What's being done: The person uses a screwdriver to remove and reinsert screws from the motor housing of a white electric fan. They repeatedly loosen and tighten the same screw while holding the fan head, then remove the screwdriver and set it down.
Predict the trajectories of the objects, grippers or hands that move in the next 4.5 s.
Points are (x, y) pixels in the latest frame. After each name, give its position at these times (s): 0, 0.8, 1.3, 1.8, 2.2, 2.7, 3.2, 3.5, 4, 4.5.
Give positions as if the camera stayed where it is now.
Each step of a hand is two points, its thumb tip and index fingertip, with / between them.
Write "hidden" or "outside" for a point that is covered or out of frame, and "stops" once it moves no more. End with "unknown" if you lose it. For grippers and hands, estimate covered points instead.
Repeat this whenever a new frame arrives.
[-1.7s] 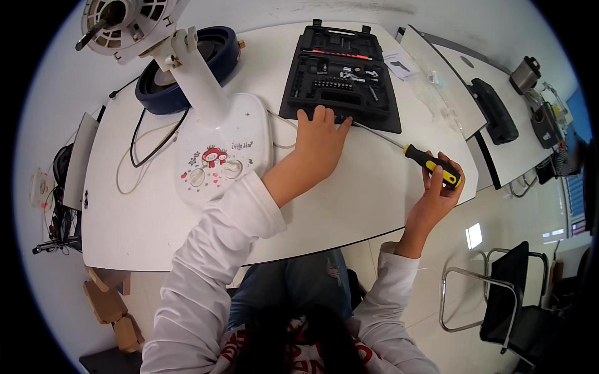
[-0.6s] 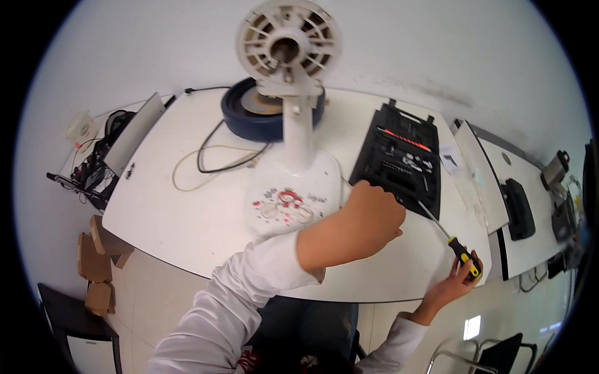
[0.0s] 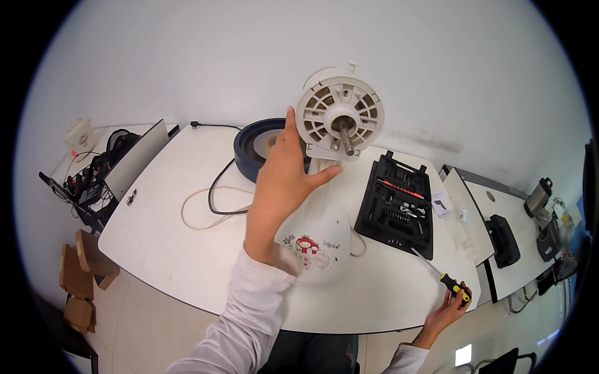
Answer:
white electric fan: (324, 178) (334, 174) (337, 175) (337, 173) (337, 172) stops
left hand: (337, 169)/(290, 111) (364, 161)/(306, 92) (352, 153)/(307, 94) (352, 154)/(305, 93) (356, 154)/(302, 91) (354, 153)/(307, 92) (351, 154)/(308, 95) (347, 155)/(310, 99) (347, 152)/(297, 89) (345, 153)/(297, 91)

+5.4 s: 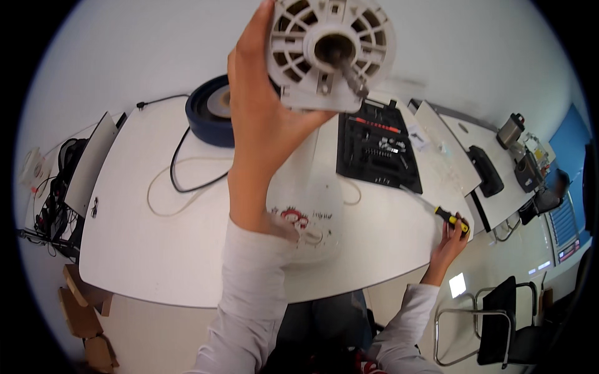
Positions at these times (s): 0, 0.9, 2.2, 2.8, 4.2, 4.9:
black and yellow screwdriver: (443, 213) (440, 213) (436, 218) (433, 267) (410, 270) (408, 263)
white electric fan: (314, 136) (315, 137) (339, 167) (350, 172) (329, 177) (333, 178)
small metal screw: hidden hidden hidden (292, 176) (306, 179) (306, 177)
left hand: (347, 105)/(269, 4) (317, 114)/(307, 93) (289, 184)/(269, 151) (296, 185)/(277, 155) (292, 185)/(291, 163) (293, 185)/(290, 163)
right hand: (461, 222)/(463, 217) (461, 222)/(461, 216) (458, 225)/(460, 216) (456, 287)/(462, 258) (430, 305)/(449, 282) (433, 296)/(446, 278)

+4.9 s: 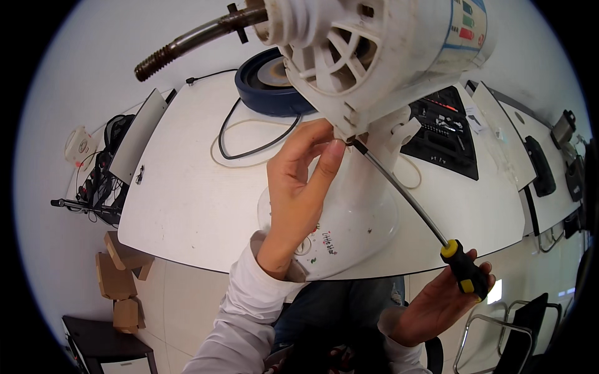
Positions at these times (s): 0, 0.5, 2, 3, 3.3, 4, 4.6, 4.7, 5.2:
black and yellow screwdriver: (455, 255) (438, 305) (452, 280) (444, 283) (457, 294) (425, 306) (424, 300) (417, 299) (430, 295)
white electric fan: (376, 136) (380, 134) (363, 148) (375, 145) (375, 148) (361, 154) stops
small metal screw: (350, 140) (350, 138) (346, 137) (351, 138) (341, 150) (341, 148) (338, 154) (339, 151) (339, 148)
left hand: (334, 147)/(333, 124) (339, 145)/(341, 124) (342, 138)/(343, 118) (346, 138)/(349, 118) (344, 138)/(348, 117) (412, 364)/(455, 318) outside/(447, 304) outside/(452, 313) (421, 371)/(459, 303)
right hand: (473, 299)/(490, 280) (428, 372)/(480, 358) outside/(496, 318) (439, 340)/(479, 327) (466, 355)/(479, 354) outside (396, 371)/outside (404, 373)/(455, 367) outside/(480, 351)

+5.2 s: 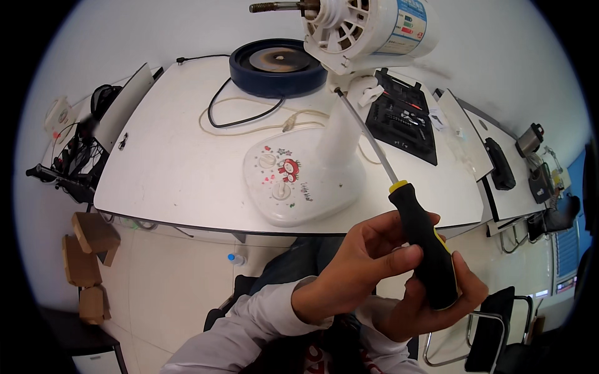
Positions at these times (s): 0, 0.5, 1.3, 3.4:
black and yellow screwdriver: (404, 199) (402, 198) (402, 193) (384, 184)
small metal screw: (337, 90) (336, 88) (334, 86) (327, 78)
left hand: (416, 252)/(429, 219) (422, 248)/(429, 230) (411, 244)/(423, 210) (388, 227)/(412, 209)
right hand: (394, 282)/(460, 258) (403, 270)/(443, 258) (406, 273)/(441, 259) (378, 273)/(420, 246)

